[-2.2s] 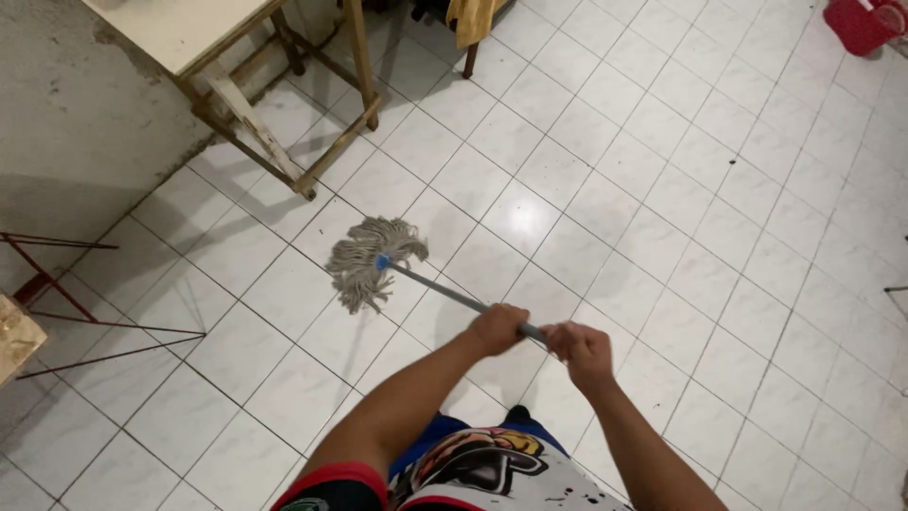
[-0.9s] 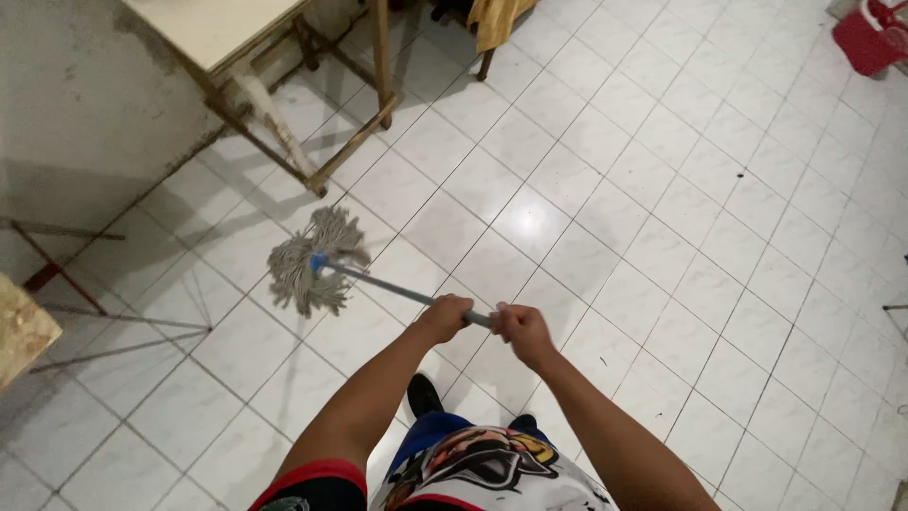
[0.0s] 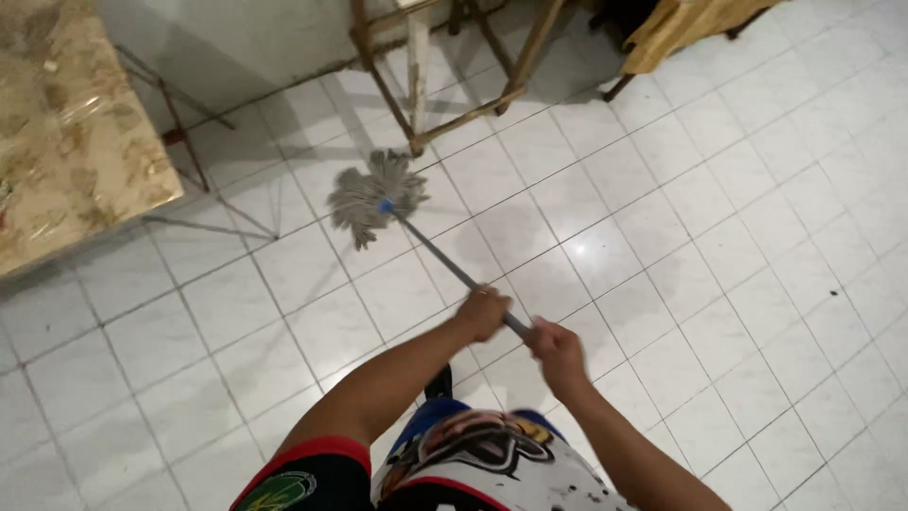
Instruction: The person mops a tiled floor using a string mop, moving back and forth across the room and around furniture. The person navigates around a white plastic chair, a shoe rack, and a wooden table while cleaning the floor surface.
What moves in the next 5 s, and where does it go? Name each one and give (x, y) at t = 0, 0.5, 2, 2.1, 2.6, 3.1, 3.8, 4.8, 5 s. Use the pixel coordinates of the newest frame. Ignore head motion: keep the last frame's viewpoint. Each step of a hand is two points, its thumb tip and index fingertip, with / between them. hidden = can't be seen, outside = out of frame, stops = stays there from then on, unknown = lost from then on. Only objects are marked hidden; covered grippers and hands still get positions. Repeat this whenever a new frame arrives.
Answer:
string mop with gray handle: (431, 248) (391, 229) (391, 289) (390, 298) (390, 289) (399, 364) (428, 318) (479, 223) (488, 259)
left hand: (503, 317)/(500, 311) (448, 299)/(441, 265) (439, 412)/(418, 395) (443, 438)/(420, 419) (435, 417)/(418, 400) outside/(393, 495) (442, 469)/(426, 439) (509, 353)/(487, 334) (508, 411)/(487, 383)
right hand: (535, 317)/(524, 341) (457, 288)/(450, 317) (430, 377)/(411, 360) (434, 395)/(412, 378) (429, 375)/(407, 355) (413, 449)/(397, 433) (441, 411)/(421, 388) (491, 327)/(474, 292) (498, 372)/(480, 342)

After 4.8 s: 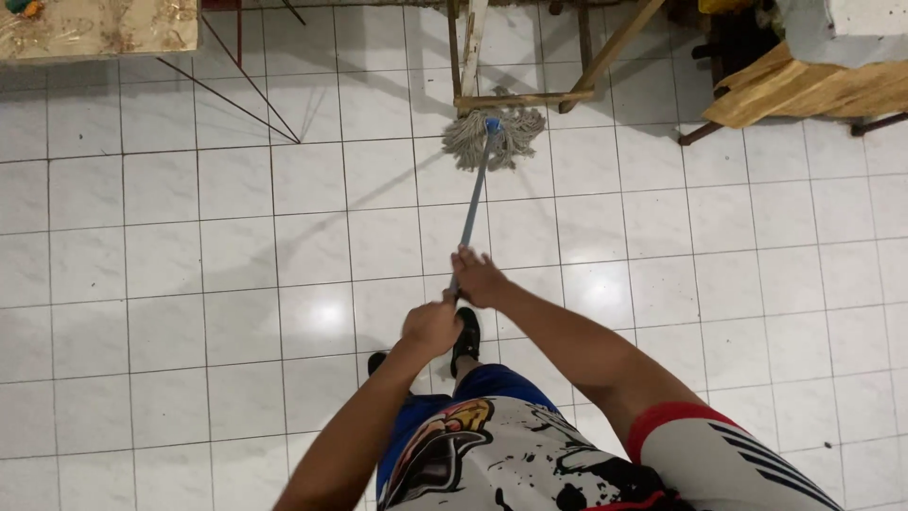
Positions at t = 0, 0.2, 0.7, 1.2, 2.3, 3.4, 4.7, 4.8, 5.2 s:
string mop with gray handle: (477, 189) (470, 225) (518, 177) (517, 201) (511, 168) (498, 146) (625, 82) (640, 75) (678, 60)
left hand: (454, 321)/(443, 297) (428, 372)/(421, 340) (484, 305)/(475, 279) (463, 309)/(461, 285) (421, 263)/(425, 245) (391, 201)/(397, 188) (542, 133)/(543, 125) (562, 128)/(563, 120) (594, 118)/(594, 110)
right hand: (455, 296)/(451, 257) (441, 337)/(435, 304) (483, 279)/(481, 246) (468, 284)/(468, 257) (436, 249)/(446, 219) (415, 210)/(427, 178) (548, 139)/(563, 127) (566, 136)/(574, 129) (598, 122)/(607, 117)

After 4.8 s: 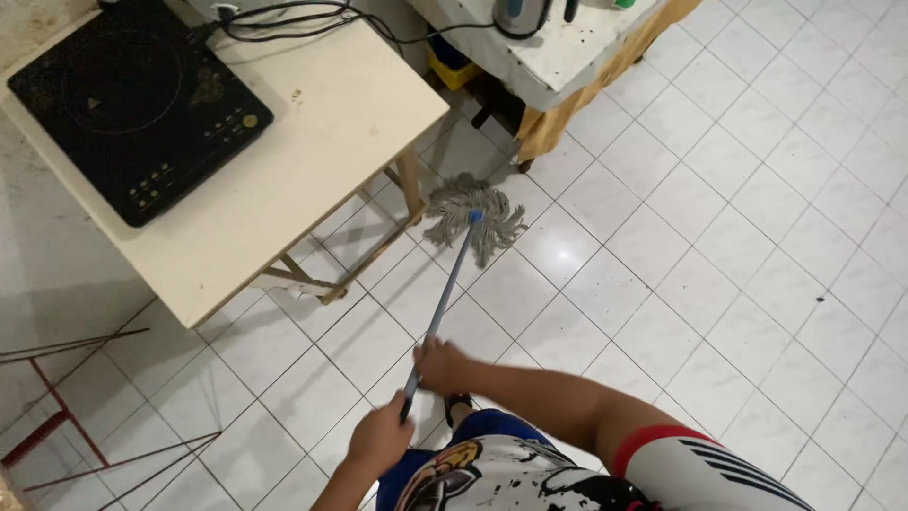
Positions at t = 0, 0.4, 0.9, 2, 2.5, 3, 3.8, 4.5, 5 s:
string mop with gray handle: (450, 285) (474, 247) (476, 263) (386, 441) (435, 385) (456, 384) (516, 324) (528, 341) (509, 404)
left hand: (408, 421)/(406, 398) (432, 378)/(430, 354) (441, 385)/(434, 363) outside outside/(371, 503) outside/(395, 490) (483, 453)/(475, 441) (486, 474)/(485, 456) outside
right hand: (421, 385)/(426, 363) (442, 348)/(449, 325) (444, 353)/(447, 319) outside/(349, 499) (390, 486)/(398, 442) (419, 479)/(417, 427) (498, 420)/(482, 380) (495, 428)/(490, 410) (476, 503)/(469, 465)

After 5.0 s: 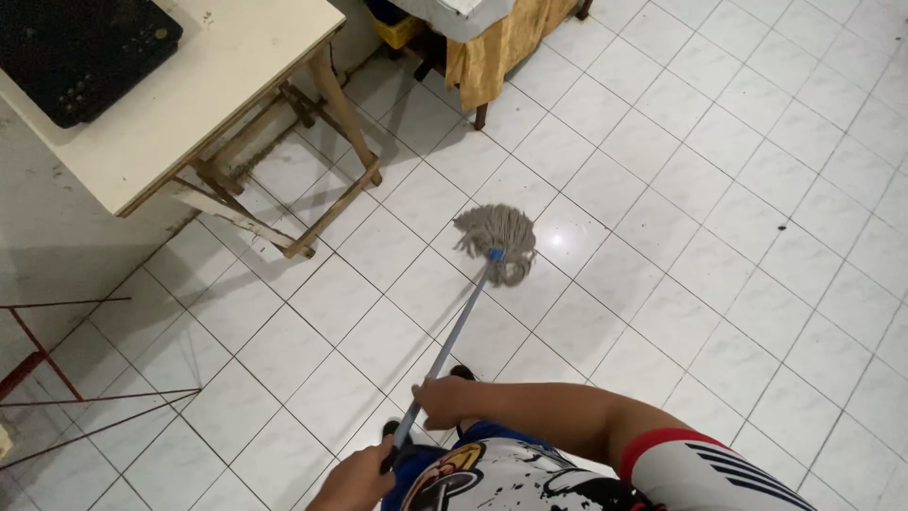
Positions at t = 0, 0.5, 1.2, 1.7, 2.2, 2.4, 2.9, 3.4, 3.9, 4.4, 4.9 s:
string mop with gray handle: (458, 325) (497, 281) (494, 306) (477, 338) (492, 327) (494, 330) (512, 313) (533, 295) (524, 321) (498, 339) (523, 308)
left hand: (385, 473)/(397, 451) (442, 406)/(445, 378) (433, 424)/(433, 398) (404, 462)/(406, 434) (419, 467)/(420, 435) (424, 471)/(423, 437) (455, 453)/(448, 433) (482, 403)/(474, 391) (464, 429)/(460, 420) (445, 470)/(435, 452) (465, 423)/(459, 411)
right hand: (430, 423)/(425, 391) (461, 366)/(467, 341) (450, 385)/(457, 356) (432, 427)/(433, 393) (455, 417)/(450, 388) (453, 413)/(453, 396) (460, 394)/(463, 386) (488, 365)/(485, 352) (469, 380)/(479, 373) (452, 418)/(448, 403) (467, 373)/(470, 364)

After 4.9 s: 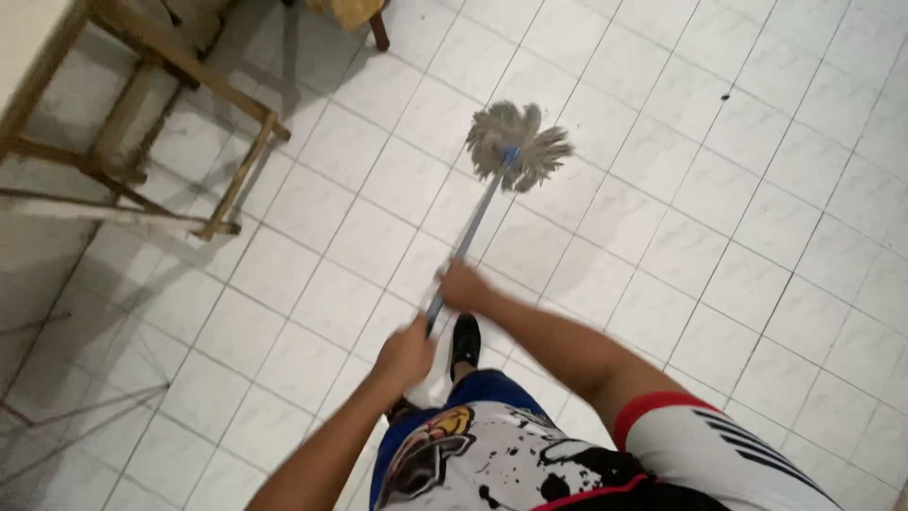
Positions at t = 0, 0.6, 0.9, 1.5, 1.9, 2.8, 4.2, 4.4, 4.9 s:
string mop with gray handle: (480, 214) (484, 193) (489, 193) (499, 195) (457, 248) (466, 270) (469, 499) (445, 436) (462, 492)
left hand: (428, 343)/(424, 331) (438, 322)/(435, 303) (442, 329)/(439, 306) (453, 321)/(448, 301) (413, 390)/(406, 369) (444, 383)/(444, 365) outside (484, 484)/(490, 467) outside
right hand: (435, 291)/(438, 281) (448, 277)/(453, 275) (455, 283)/(459, 270) (462, 283)/(465, 260) (424, 340)/(425, 314) (439, 347)/(462, 328) outside outside outside

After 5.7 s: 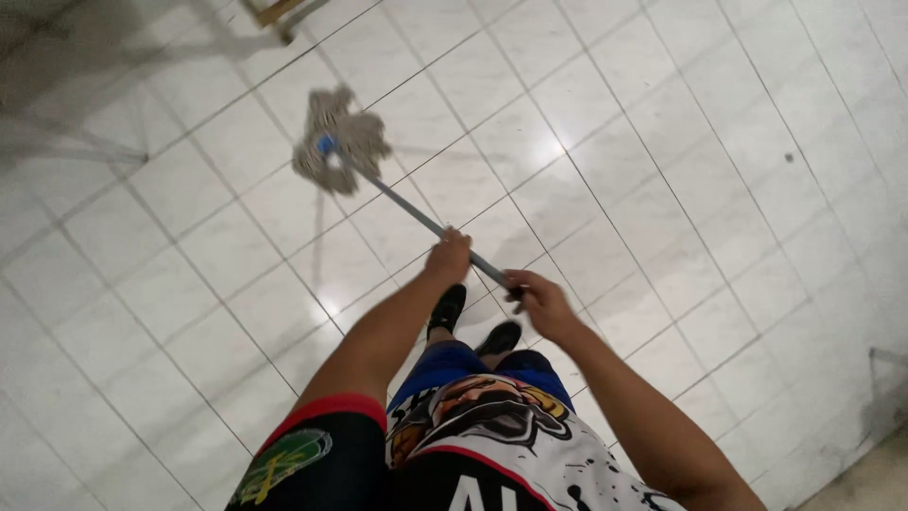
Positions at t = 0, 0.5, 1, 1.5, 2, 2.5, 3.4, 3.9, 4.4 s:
string mop with gray handle: (393, 194) (381, 277) (373, 294) (367, 249) (333, 215) (456, 201) (504, 122) (574, 117) (492, 129)
left hand: (468, 256)/(466, 247) (452, 316)/(454, 305) (461, 323)/(456, 309) (462, 273)/(457, 256) (427, 254)/(425, 238) (540, 227)/(535, 219) (583, 108)/(574, 117) (648, 118)/(645, 123) (574, 125)/(566, 117)
right hand: (528, 298)/(507, 287) (492, 401)/(469, 383) (509, 395)/(489, 387) (517, 322)/(506, 320) (470, 305)/(455, 299) (617, 266)/(595, 268) (685, 108)/(665, 102) (783, 95)/(745, 89) (698, 103)/(658, 101)

